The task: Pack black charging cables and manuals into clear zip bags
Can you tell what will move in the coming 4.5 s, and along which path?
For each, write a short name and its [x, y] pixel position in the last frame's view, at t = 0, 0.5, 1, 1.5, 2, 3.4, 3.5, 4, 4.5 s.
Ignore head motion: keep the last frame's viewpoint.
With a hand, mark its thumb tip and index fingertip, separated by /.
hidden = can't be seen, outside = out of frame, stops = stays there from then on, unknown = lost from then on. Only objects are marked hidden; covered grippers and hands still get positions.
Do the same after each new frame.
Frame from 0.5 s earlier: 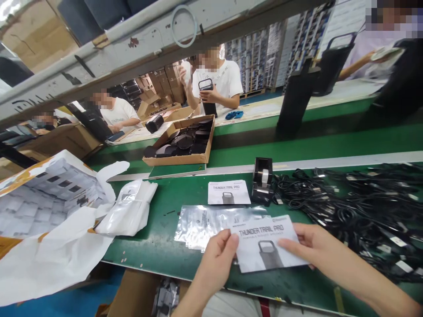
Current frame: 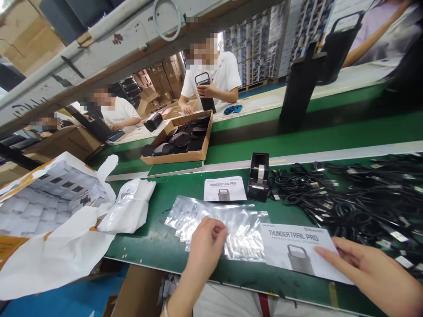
clear zip bag: [238, 241] [247, 243] [244, 243] [242, 242] [242, 242] [228, 243] [227, 244] stops
Thunder Trail Pro manual: [279, 240] [297, 240] [287, 248] [286, 245] [281, 254] [215, 237] [212, 237] [211, 239] [212, 241]
coiled black charging cable: hidden hidden hidden hidden hidden [266, 240] [266, 247] [269, 247] [250, 241]
left hand: [226, 230]/[226, 231] [241, 231]/[247, 237] [244, 235]/[250, 240] [245, 238]/[251, 239] [245, 240]/[252, 246] [243, 234]/[247, 241] [244, 238]/[249, 244] [241, 238]/[247, 244] [245, 243]/[251, 251]

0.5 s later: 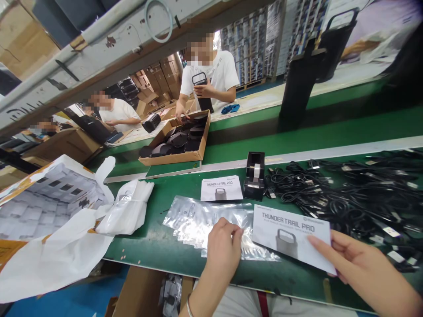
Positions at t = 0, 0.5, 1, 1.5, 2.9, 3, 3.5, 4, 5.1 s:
clear zip bag: [243, 241] [240, 241] [239, 241] [239, 240] [224, 242] [223, 243] [222, 244] [221, 245] [226, 241]
Thunder Trail Pro manual: [292, 238] [283, 246] [282, 243] [276, 251] [211, 236] [209, 237] [207, 238] [208, 240] [227, 243]
coiled black charging cable: hidden hidden hidden hidden [261, 239] [261, 245] [265, 245] [246, 240] [222, 257]
left hand: [238, 229]/[243, 236] [240, 234]/[246, 239] [241, 237]/[247, 237] [241, 239]/[248, 245] [239, 232]/[243, 239] [240, 236]/[245, 242] [237, 236]/[243, 242] [240, 241]/[247, 249] [208, 216]/[219, 222]
right hand: [306, 238]/[303, 239] [292, 249]/[289, 246] [291, 245]/[289, 246] [295, 257]/[295, 266] [274, 242]/[269, 245] [280, 243]/[273, 246] [279, 247]/[271, 250] [253, 236]/[245, 240] [251, 232]/[257, 220]

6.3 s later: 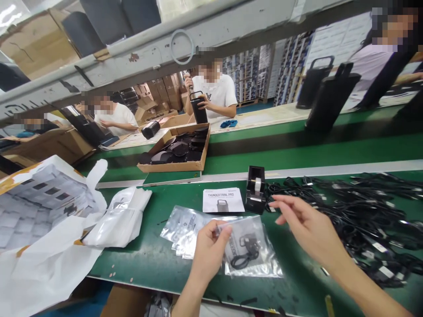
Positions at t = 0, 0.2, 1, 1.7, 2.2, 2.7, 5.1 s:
clear zip bag: [243, 242] [241, 244] [233, 240] [227, 242] hidden hidden hidden
Thunder Trail Pro manual: [245, 241] [242, 242] [234, 240] [227, 242] hidden hidden hidden
coiled black charging cable: [243, 259] [239, 258] [234, 255] [229, 257] hidden hidden hidden
left hand: [233, 225]/[232, 232] [226, 223]/[228, 230] [220, 222]/[224, 230] [213, 233]/[216, 239] unknown
right hand: [275, 206]/[267, 202] [259, 192]/[260, 201] [254, 226]/[263, 241] [231, 252]/[248, 270] [266, 205]/[265, 196] [283, 225]/[277, 216] [330, 256]/[331, 260]

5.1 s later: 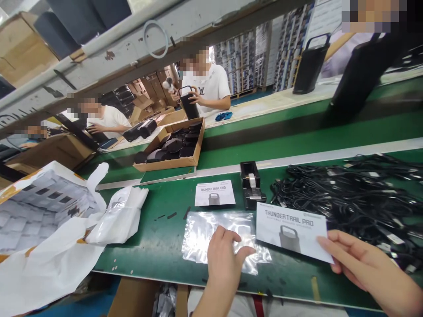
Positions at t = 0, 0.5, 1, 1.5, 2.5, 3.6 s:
clear zip bag: [235, 251] [236, 254] [228, 249] [225, 249] [222, 254] [222, 259]
Thunder Trail Pro manual: [292, 232] [287, 248] [281, 267] [216, 246] [212, 252] [226, 269]
coiled black charging cable: hidden hidden hidden hidden [262, 251] [203, 271]
left hand: [252, 248]/[243, 243] [243, 244]/[249, 254] [248, 252]/[255, 258] [250, 252]/[254, 259] [242, 244]/[245, 251] [204, 225]/[210, 210]

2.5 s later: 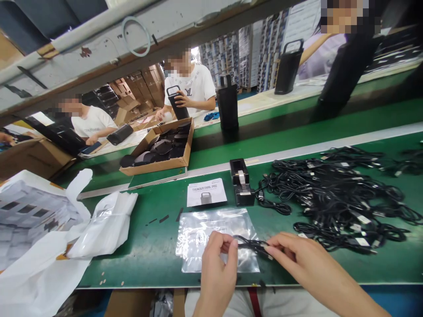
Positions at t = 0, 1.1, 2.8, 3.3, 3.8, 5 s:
clear zip bag: [215, 253] [213, 258] [265, 256] [254, 234] [253, 238] [223, 224]
Thunder Trail Pro manual: [205, 252] [218, 266] [268, 261] [258, 238] [257, 239] [227, 219]
coiled black charging cable: [253, 245] [195, 272] [249, 259] [238, 242] [239, 244] [221, 240]
left hand: [234, 240]/[237, 246] [195, 225]/[201, 210] [242, 229]/[247, 209] [241, 215]/[246, 215] [226, 210]/[227, 197] [210, 212]/[213, 223]
right hand: [268, 244]/[268, 256] [204, 237]/[214, 239] [266, 249]/[289, 251] [270, 224]/[263, 210] [273, 218]/[267, 225] [248, 213]/[254, 222]

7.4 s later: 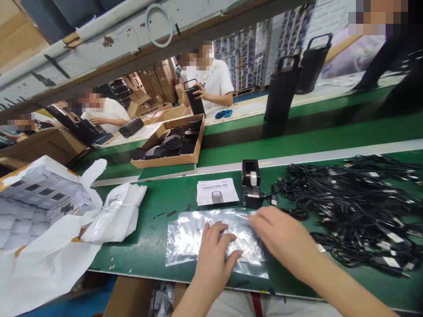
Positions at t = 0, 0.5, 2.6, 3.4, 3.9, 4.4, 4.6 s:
clear zip bag: [235, 249] [224, 252] [231, 244] [227, 250] [228, 246] [220, 260] [219, 260]
Thunder Trail Pro manual: [217, 191] hidden hidden hidden [227, 242] [210, 260] [211, 261]
coiled black charging cable: [295, 214] [295, 214] [295, 214] [295, 214] [295, 214] [282, 232] [263, 249]
left hand: [236, 250]/[237, 240] [210, 237]/[214, 234] [249, 240]/[253, 247] [250, 249]/[257, 254] [259, 260]/[267, 267] [243, 245]/[248, 252] [242, 242]/[246, 248]

